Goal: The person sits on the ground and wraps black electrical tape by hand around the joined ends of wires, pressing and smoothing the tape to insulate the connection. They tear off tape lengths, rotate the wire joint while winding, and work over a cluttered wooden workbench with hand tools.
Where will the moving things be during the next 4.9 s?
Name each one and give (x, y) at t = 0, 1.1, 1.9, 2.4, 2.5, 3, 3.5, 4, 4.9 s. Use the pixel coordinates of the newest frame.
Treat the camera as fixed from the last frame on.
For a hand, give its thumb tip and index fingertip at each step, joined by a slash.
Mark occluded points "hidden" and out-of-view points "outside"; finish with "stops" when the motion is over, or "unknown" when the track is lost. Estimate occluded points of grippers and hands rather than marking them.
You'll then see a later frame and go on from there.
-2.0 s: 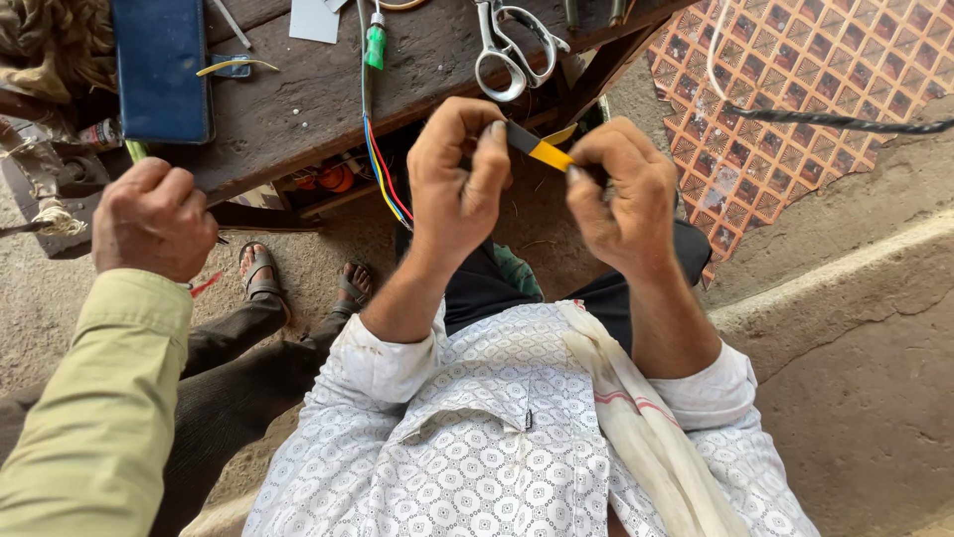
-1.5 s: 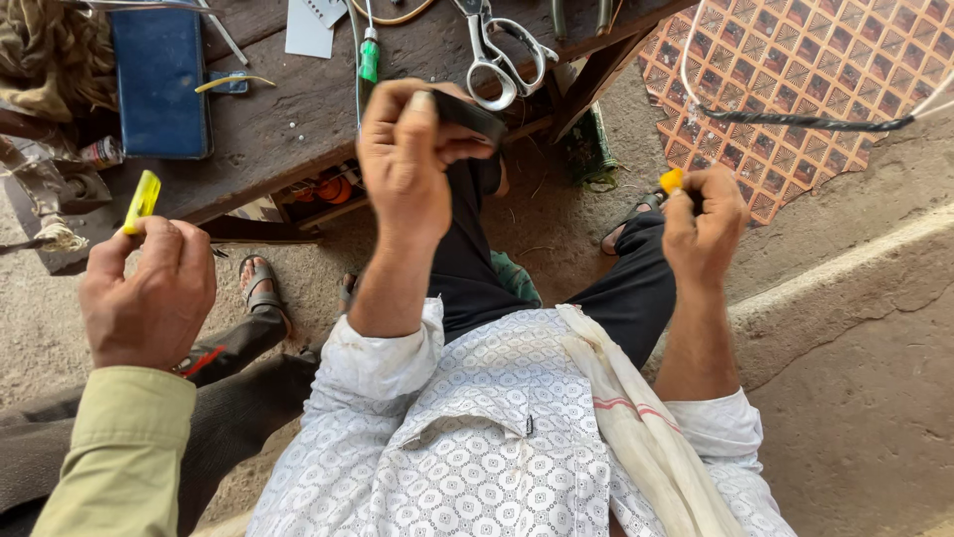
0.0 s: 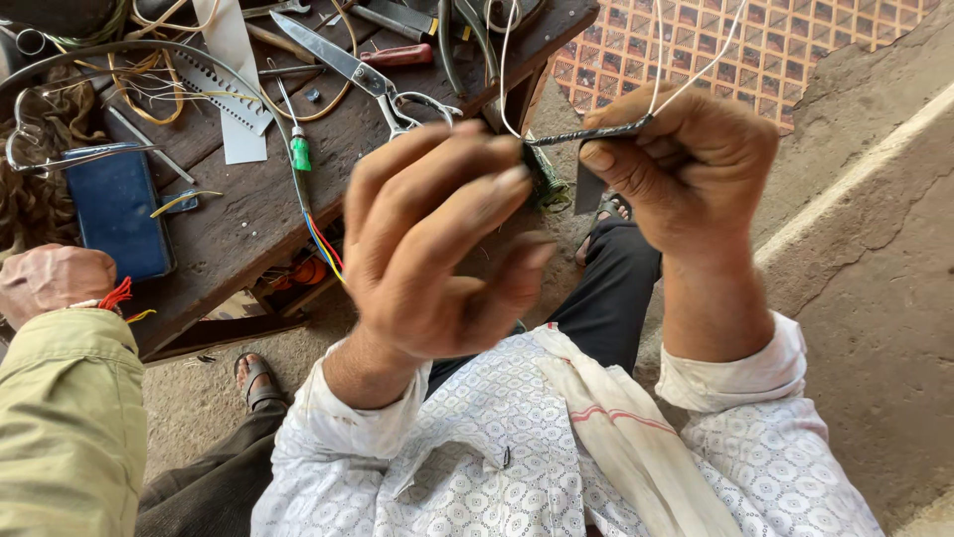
black electrical tape strip: (590, 185) (606, 138) (535, 206) (510, 140) (516, 150) (519, 155) (523, 152) (523, 153) (536, 186)
white wires with black taped joint: (584, 134) (516, 122) (479, 130) (464, 147) (469, 147) (474, 147) (482, 144) (481, 144) (486, 159)
left hand: (543, 237)/(504, 179) (550, 129)/(523, 95) (498, 136)/(480, 117) (507, 150)/(478, 81) (519, 151)/(495, 93) (510, 159)/(496, 117) (511, 154)/(498, 121) (514, 158)/(498, 124) (503, 161)/(500, 141)
right hand: (594, 147)/(617, 129) (598, 129)/(620, 113) (531, 207)/(545, 186) (513, 148)/(504, 123) (515, 150)/(510, 123) (519, 145)/(521, 120) (522, 154)/(521, 121) (519, 157)/(516, 128) (554, 207)/(550, 205)

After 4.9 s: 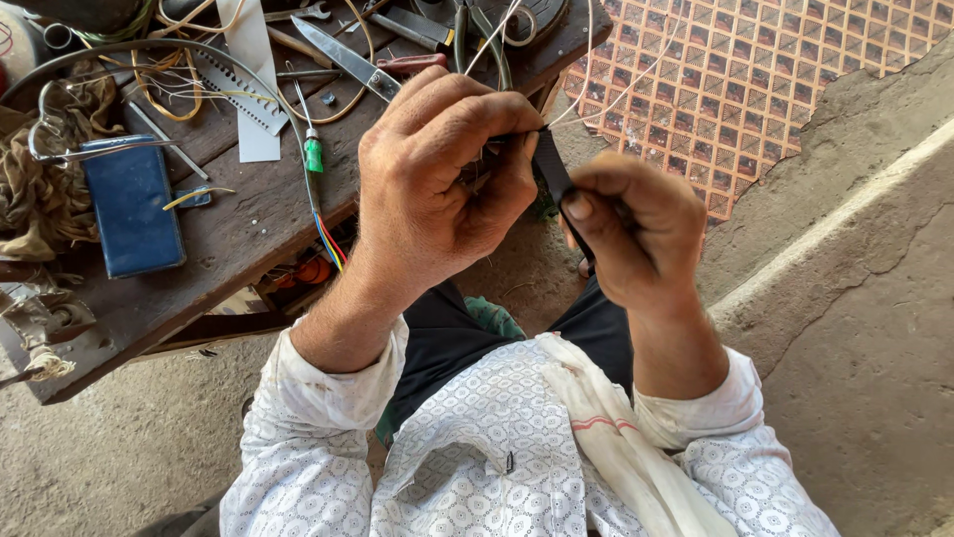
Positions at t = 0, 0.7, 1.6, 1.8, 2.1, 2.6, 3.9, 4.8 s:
black electrical tape strip: (556, 173) (613, 199) (514, 102) (478, 183) (500, 195) (537, 196) (540, 201) (536, 90)
white wires with black taped joint: (510, 136) (528, 169) (502, 158) (495, 173) (511, 177) (531, 168) (523, 162) (536, 165)
left hand: (526, 142)/(524, 119) (524, 170)/(516, 152) (512, 169)/(504, 147) (498, 182)/(496, 157) (480, 188)/(508, 165) (530, 160)/(505, 149) (490, 126)/(489, 109) (512, 58)/(532, 69)
right hand: (574, 195)/(569, 193) (688, 262)/(653, 236) (521, 154)/(497, 112) (560, 194)/(533, 156) (551, 161)/(543, 151) (566, 153)/(550, 146) (589, 167)/(572, 141) (587, 166)/(585, 153)

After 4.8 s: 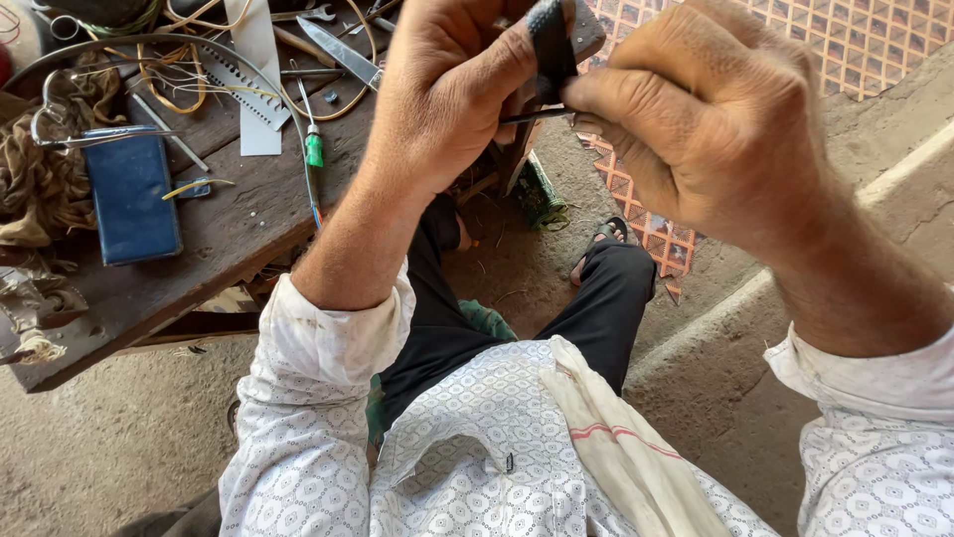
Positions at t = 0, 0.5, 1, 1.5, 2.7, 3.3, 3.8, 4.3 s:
black electrical tape strip: (550, 45) (581, 121) (593, 200) (577, 33) (568, 62) (570, 141) (574, 83) (577, 180)
white wires with black taped joint: (549, 112) (574, 115) (579, 107) (569, 106) (570, 120) (576, 124) (574, 127) (588, 128)
left hand: (529, 13)/(547, 25) (531, 92)/(534, 3) (589, 172)/(599, 141) (559, 12)/(576, 6) (550, 38)/(557, 26) (556, 95)/(570, 61) (575, 46)/(559, 49) (539, 89)/(586, 35)
right hand: (595, 115)/(594, 98) (611, 116)/(615, 93) (605, 115)/(615, 96) (591, 125)/(608, 93) (576, 146)/(590, 112) (614, 131)/(610, 113) (565, 154)/(587, 108) (611, 137)/(615, 113)

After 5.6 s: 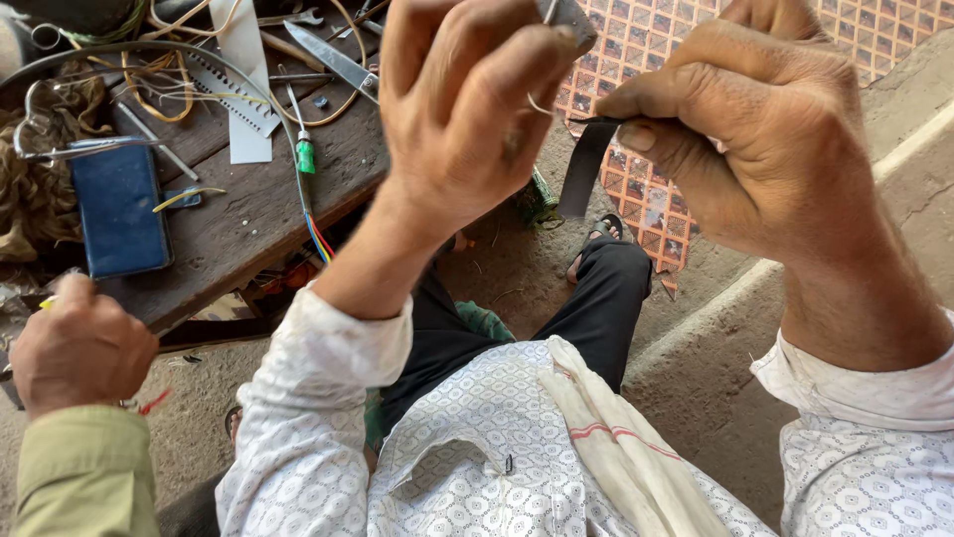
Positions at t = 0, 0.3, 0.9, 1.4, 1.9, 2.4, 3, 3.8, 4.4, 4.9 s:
black electrical tape strip: (583, 169) (598, 193) (578, 97) (605, 175) (586, 52) (595, 185) (589, 122) (591, 11) (579, 160) (613, 23)
white wires with black taped joint: (604, 121) (604, 122) (592, 112) (597, 124) (579, 109) (603, 114) (591, 116) (580, 81) (606, 116) (583, 105)
left hand: (572, 59)/(587, 22) (581, 184)/(587, 155) (576, 72)/(568, 18) (568, 139)/(581, 111) (566, 71)/(571, 18) (576, 146)/(587, 116) (549, 97)/(567, 10) (595, 28)/(586, 18) (565, 125)/(578, 106) (580, 48)/(582, 37)
right hand: (622, 139)/(629, 116) (630, 135)/(612, 104) (604, 127)/(611, 104) (614, 125)/(622, 114) (582, 125)/(596, 96) (609, 129)/(610, 101) (608, 129)/(613, 105) (603, 115)/(612, 88) (616, 120)/(626, 107) (595, 125)/(612, 102)

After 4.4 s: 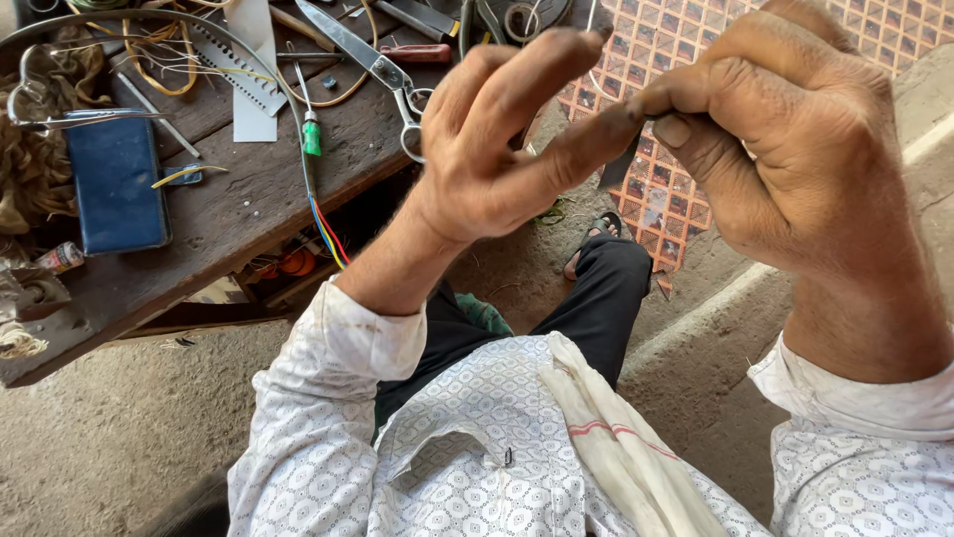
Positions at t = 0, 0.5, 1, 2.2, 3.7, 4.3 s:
black electrical tape strip: (620, 158) (668, 20) (613, 113) (646, 85) (613, 155) (641, 31)
white wires with black taped joint: (650, 115) (627, 102) (632, 111) (627, 105) (611, 95) (616, 105)
left hand: (608, 122)/(631, 103) (630, 43)/(633, 32) (564, 124)/(595, 87) (580, 126)/(605, 96) (578, 98)/(564, 89) (563, 102)/(593, 73)
right hand: (659, 119)/(671, 107) (637, 123)/(658, 101) (651, 127)/(664, 111) (689, 83)/(707, 59) (622, 210)/(648, 210) (645, 66)/(653, 20)

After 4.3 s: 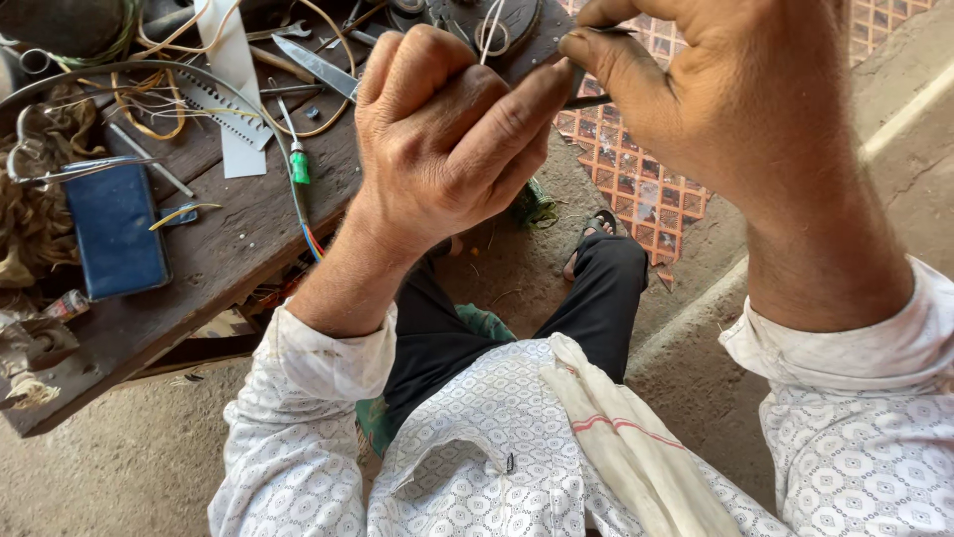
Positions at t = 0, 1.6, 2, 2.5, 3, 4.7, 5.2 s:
black electrical tape strip: (593, 36) (576, 86) (551, 134) (563, 170) (565, 86) (539, 99) (549, 133)
white wires with black taped joint: (578, 103) (562, 122) (558, 129) (557, 131) (559, 131) (533, 137) (516, 140)
left hand: (532, 105)/(553, 77) (536, 138)/(538, 109) (535, 135)/(548, 110) (539, 147)/(544, 131) (520, 133)/(535, 127) (504, 140)/(518, 124) (512, 147)/(513, 136)
right hand: (601, 66)/(602, 26) (592, 99)/(594, 43) (628, 121)/(634, 45) (584, 181)/(607, 171) (595, 93)/(602, 50) (542, 110)/(545, 63) (581, 107)/(587, 48)

